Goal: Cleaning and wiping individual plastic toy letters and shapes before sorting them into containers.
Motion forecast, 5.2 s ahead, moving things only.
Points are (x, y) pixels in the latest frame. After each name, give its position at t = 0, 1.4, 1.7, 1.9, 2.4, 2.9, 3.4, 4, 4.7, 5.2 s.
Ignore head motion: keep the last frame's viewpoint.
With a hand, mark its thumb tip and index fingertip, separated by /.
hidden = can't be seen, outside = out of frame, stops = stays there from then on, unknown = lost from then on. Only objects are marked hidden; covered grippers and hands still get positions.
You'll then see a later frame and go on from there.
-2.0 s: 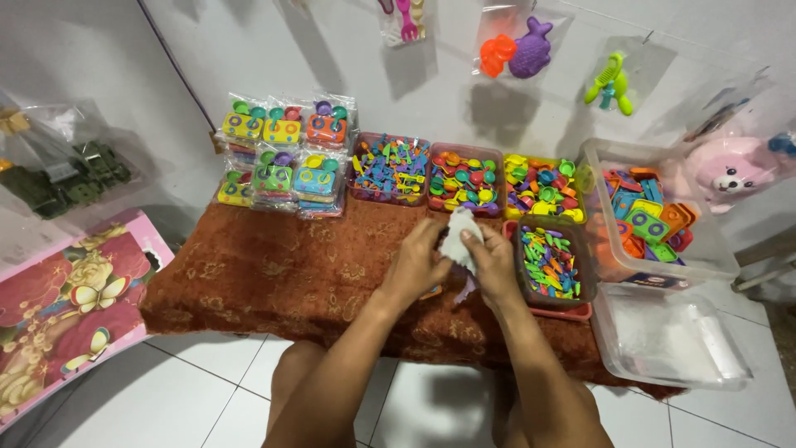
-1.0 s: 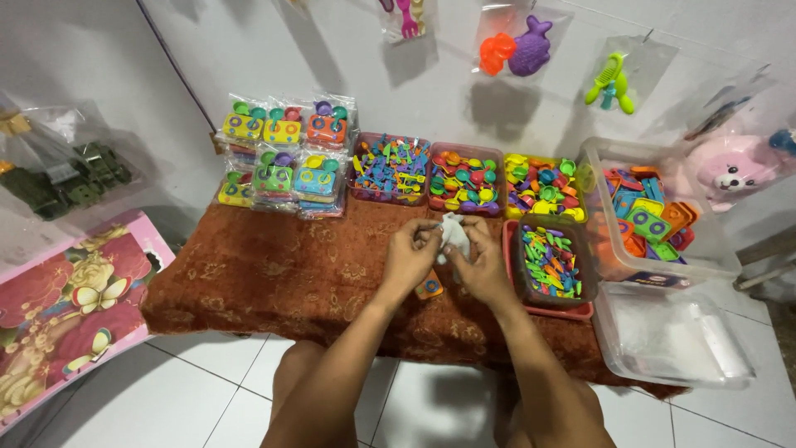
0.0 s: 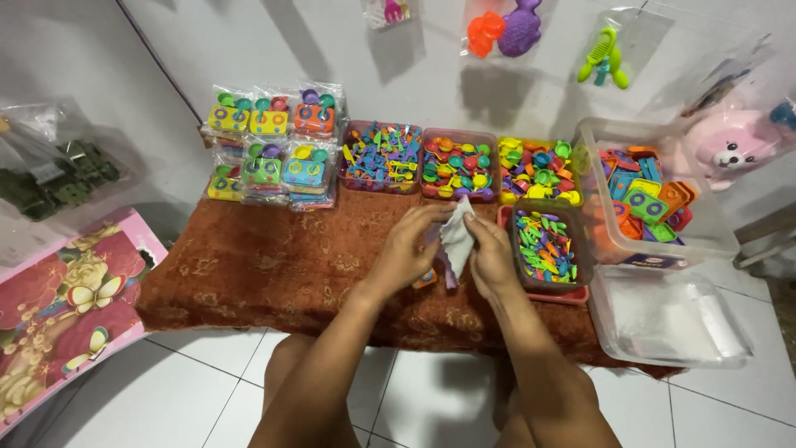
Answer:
purple and white wiping cloth: (456, 240) (538, 214) (506, 220) (459, 229) (411, 228) (401, 214) (395, 214) (418, 212) (422, 205) (439, 221)
small red toy pan: hidden hidden hidden hidden hidden hidden (470, 163) (417, 210) (422, 208) hidden
right hand: (470, 216)/(456, 217) (583, 208)/(576, 187) (546, 214)/(539, 192) (484, 224)/(477, 191) (471, 166)/(469, 156) (467, 176)/(463, 159) (459, 170)/(469, 154) (437, 220)/(443, 195) (432, 228)/(434, 229) (453, 227)/(453, 216)

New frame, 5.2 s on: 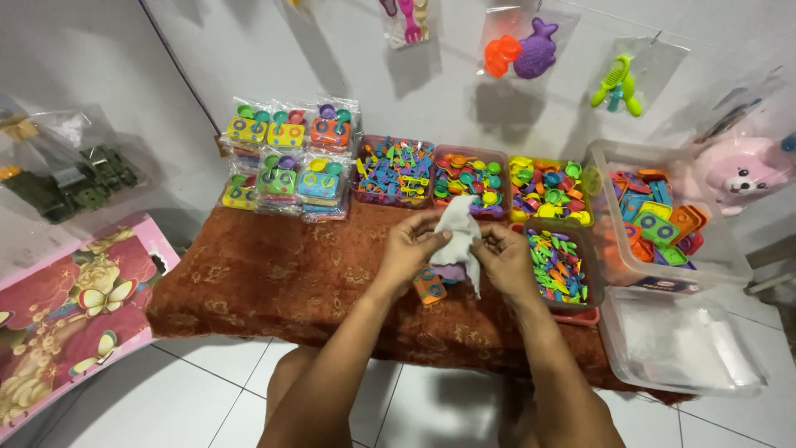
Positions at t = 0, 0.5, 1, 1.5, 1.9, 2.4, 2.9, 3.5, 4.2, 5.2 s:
purple and white wiping cloth: (456, 239) (454, 249) (455, 252) (455, 250) (457, 252) (454, 255) (454, 248) (443, 243) (443, 249) (400, 212)
small red toy pan: hidden hidden hidden hidden hidden hidden hidden (460, 242) (457, 238) (465, 221)
left hand: (454, 237)/(446, 213) (440, 236)/(448, 224) (440, 243)/(450, 225) (441, 239)/(450, 220) (450, 251)/(456, 223) (447, 247)/(449, 228) (438, 239)/(445, 228) (428, 238)/(435, 226) (436, 235)/(440, 218) (377, 210)/(381, 197)
right hand: (470, 246)/(470, 235) (461, 240)/(458, 250) (460, 238)/(457, 250) (463, 234)/(459, 247) (464, 237)/(465, 254) (462, 243)/(462, 254) (460, 238)/(457, 241) (470, 231)/(466, 226) (460, 250)/(459, 245) (484, 238)/(483, 235)

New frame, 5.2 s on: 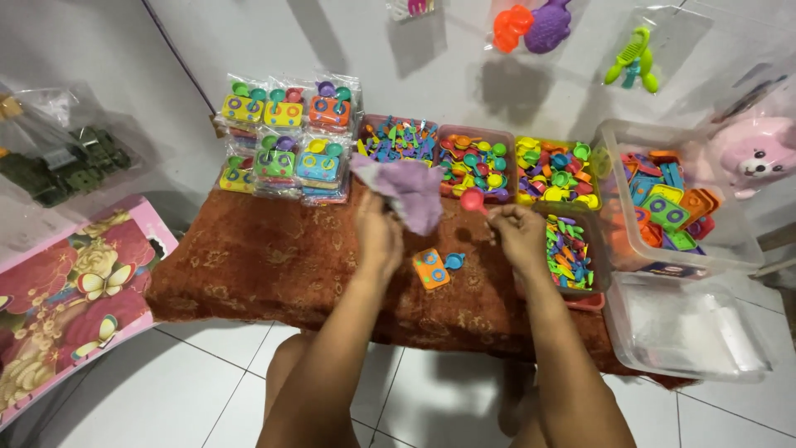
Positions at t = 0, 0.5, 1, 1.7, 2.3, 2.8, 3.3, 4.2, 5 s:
purple and white wiping cloth: (405, 190) (351, 182) (314, 179) (310, 197) (310, 201) (320, 199) (330, 199) (328, 196) (339, 198)
small red toy pan: (473, 200) (455, 256) stops
left hand: (382, 188)/(385, 175) (293, 191)/(318, 166) (243, 189)/(278, 164) (258, 178)/(290, 180) (270, 186)/(299, 184) (280, 177)/(308, 179) (296, 175)/(321, 177) (297, 170)/(320, 177) (312, 173)/(328, 184)
right hand: (492, 218)/(491, 214) (432, 298)/(429, 299) unknown

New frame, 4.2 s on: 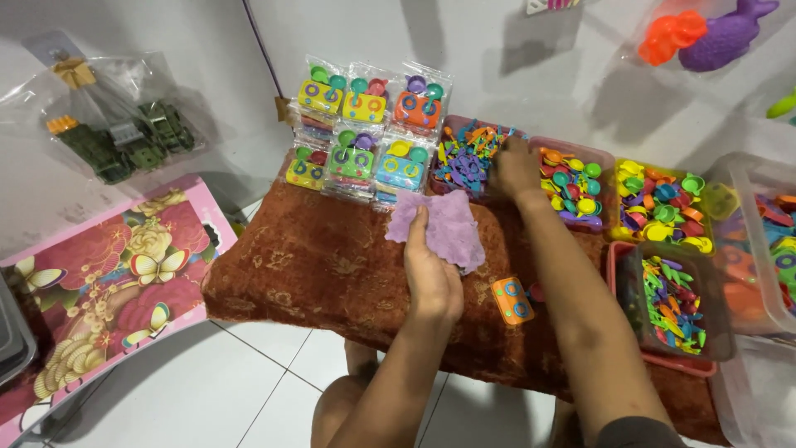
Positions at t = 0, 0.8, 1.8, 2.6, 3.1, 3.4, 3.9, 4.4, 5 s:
purple and white wiping cloth: (440, 227) (451, 231) (458, 231) (458, 229) (460, 232) (459, 231) (458, 228) (482, 220) (528, 243)
bunch of blue toy utensils: hidden hidden hidden hidden (504, 147) (503, 144) (501, 141) (504, 215) (527, 232)
left hand: (418, 197)/(426, 200) (433, 202)/(432, 208) (442, 203)/(441, 209) (441, 204)/(442, 212) (442, 201)/(443, 208) (443, 203)/(441, 211) (443, 203)/(451, 206) (472, 204)/(488, 200) (533, 234)/(520, 230)
right hand: (492, 169)/(500, 161) (517, 139)/(516, 135) (510, 148)/(515, 150) (511, 169)/(509, 164) (518, 153)/(524, 137) (518, 154)/(526, 134) (519, 142)/(532, 127) (537, 221)/(554, 198) (577, 263)/(573, 246)

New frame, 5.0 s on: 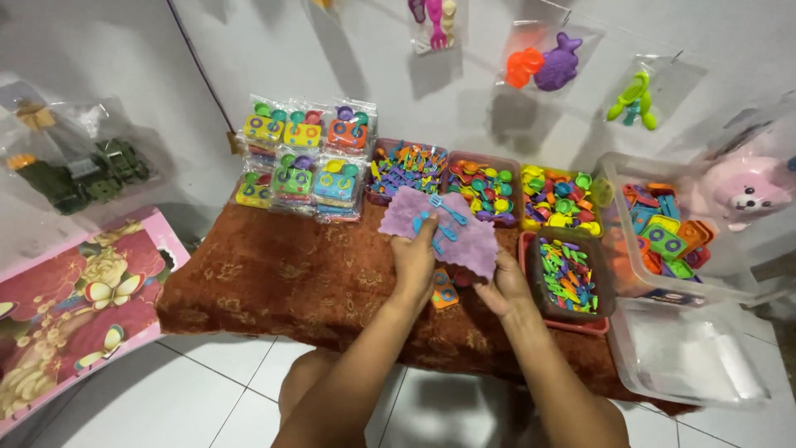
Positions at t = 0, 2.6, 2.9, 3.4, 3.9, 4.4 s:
purple and white wiping cloth: (440, 231) (447, 224) (447, 225) (466, 240) (476, 245) (474, 244)
left hand: (440, 222)/(433, 222) (429, 219)/(433, 206) (431, 225)/(433, 211) (460, 235)/(455, 220) (467, 236)/(466, 225) (471, 236)/(461, 224)
right hand: (480, 244)/(476, 231) outside (433, 349)/(428, 360) (477, 235)/(478, 232) (486, 237)/(492, 233) (484, 239)/(488, 231)

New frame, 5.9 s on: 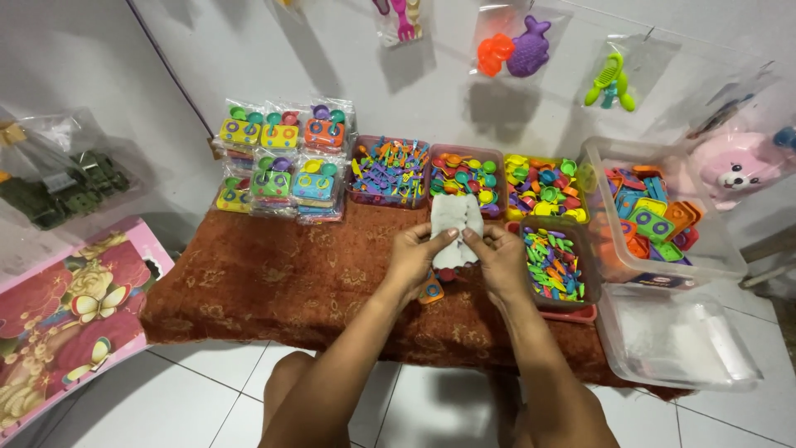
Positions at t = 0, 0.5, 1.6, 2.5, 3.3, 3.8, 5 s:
bunch of blue toy utensils: hidden hidden hidden (472, 209) (457, 212) (452, 214) (460, 233)
left hand: (455, 234)/(449, 226) (451, 228)/(442, 220) (456, 240)/(455, 234) (458, 246)/(449, 221) (458, 237)/(451, 233) (446, 225)/(445, 238) (440, 227)/(441, 220)
right hand: (466, 231)/(470, 231) (471, 226)/(470, 222) (467, 230)/(475, 233) (472, 231)/(482, 220) (466, 235)/(473, 225) (465, 233)/(465, 228) (477, 224)/(481, 218)

